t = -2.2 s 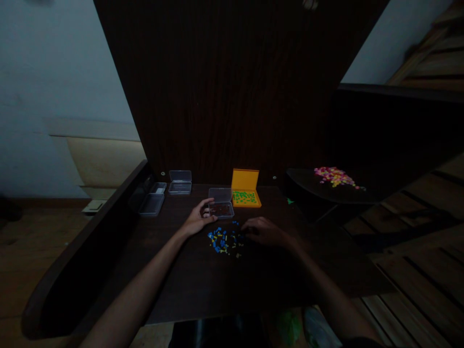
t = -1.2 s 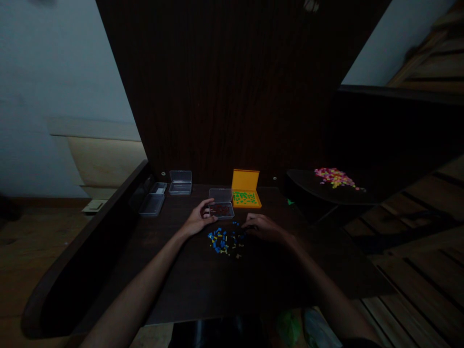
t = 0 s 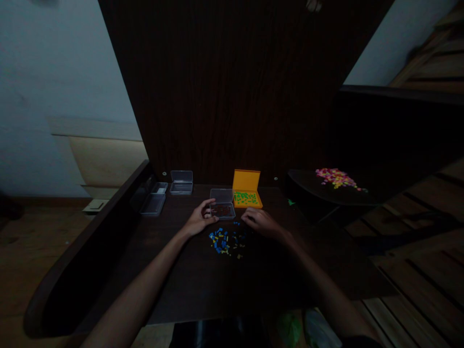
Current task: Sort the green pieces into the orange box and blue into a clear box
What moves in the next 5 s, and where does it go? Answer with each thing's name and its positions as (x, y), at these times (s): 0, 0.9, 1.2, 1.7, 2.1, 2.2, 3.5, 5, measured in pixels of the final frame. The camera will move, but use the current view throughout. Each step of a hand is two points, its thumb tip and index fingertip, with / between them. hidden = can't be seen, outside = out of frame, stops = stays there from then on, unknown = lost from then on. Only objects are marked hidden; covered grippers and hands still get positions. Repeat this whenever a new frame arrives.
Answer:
right hand: (244, 218)/(242, 221) (234, 211)/(231, 210) (234, 213)/(231, 212) (235, 215)/(231, 214) (235, 208)/(232, 209) (236, 207)/(234, 208) (243, 220)/(240, 220) (229, 215)/(226, 214)

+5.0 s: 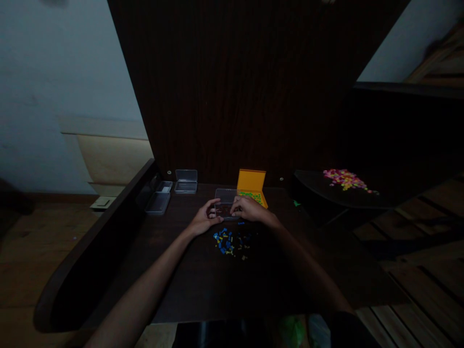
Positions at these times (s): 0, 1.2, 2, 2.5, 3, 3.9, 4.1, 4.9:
right hand: (234, 215)/(230, 215) (252, 227)/(248, 226) (253, 225)/(250, 226) (238, 211)/(233, 211) (235, 214)/(232, 213) (235, 214)/(232, 212) (235, 215)/(232, 213) (234, 213)/(229, 209)

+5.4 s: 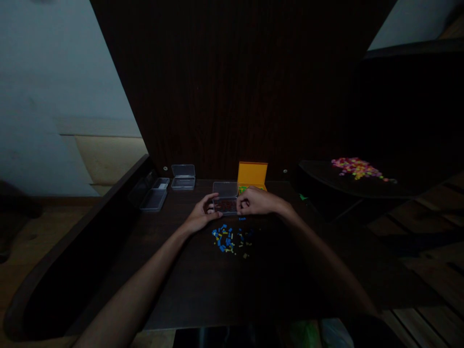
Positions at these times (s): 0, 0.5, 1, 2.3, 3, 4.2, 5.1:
right hand: (241, 214)/(239, 214) (250, 237)/(244, 236) (237, 209)/(238, 210) (242, 221)/(239, 222) (243, 229)/(240, 231) (236, 209)/(231, 209) (235, 211)/(233, 211)

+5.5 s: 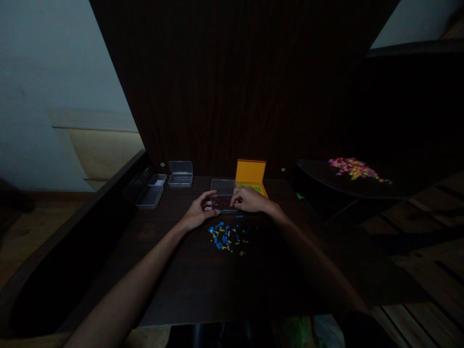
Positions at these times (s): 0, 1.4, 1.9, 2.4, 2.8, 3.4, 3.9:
right hand: (236, 205)/(230, 207) (233, 205)/(230, 206) (232, 210)/(229, 212) (231, 206)/(227, 208) (229, 232)/(224, 235) stops

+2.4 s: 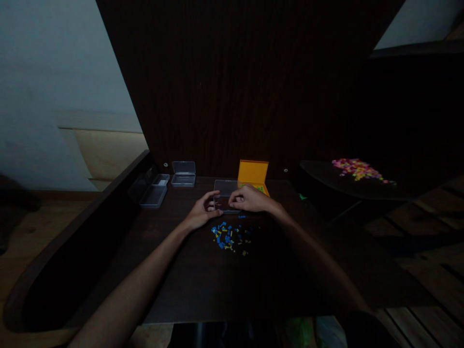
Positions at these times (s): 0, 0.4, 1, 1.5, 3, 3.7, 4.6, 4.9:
clear plastic box with dark red pieces: (225, 197) (226, 195) (226, 195) (227, 195) (226, 196) (227, 198) (216, 185) (217, 179)
left hand: (223, 214)/(220, 193) (222, 213)/(220, 193) (223, 213)/(220, 194) (222, 213)/(220, 193) (223, 217)/(223, 195) (221, 212)/(219, 193) (218, 198)/(209, 191) (223, 190)/(203, 185)
right hand: (233, 206)/(229, 208) (232, 232)/(227, 235) (231, 232)/(226, 236) (232, 235)/(227, 236) (230, 207)/(223, 209) (256, 205)/(250, 206) (254, 211)/(247, 211) (255, 212)/(247, 212)

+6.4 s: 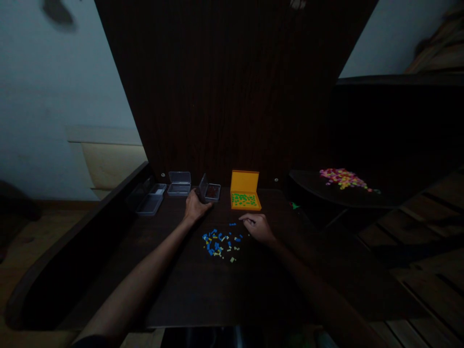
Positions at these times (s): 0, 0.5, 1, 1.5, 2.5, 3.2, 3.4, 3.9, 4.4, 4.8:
empty clear plastic box: (179, 184) (179, 184) (178, 176) (220, 208) (222, 208) (215, 204) stops
left hand: (210, 203)/(199, 189) (178, 201)/(183, 197) (180, 199)/(187, 189) (210, 228)/(227, 220) (215, 220)/(215, 200) (211, 216)/(206, 196) stops
right hand: (245, 221)/(238, 222) (242, 222)/(236, 224) (243, 220)/(236, 221) (233, 229)/(236, 205) (234, 225)/(237, 204) (234, 225)/(232, 225) stops

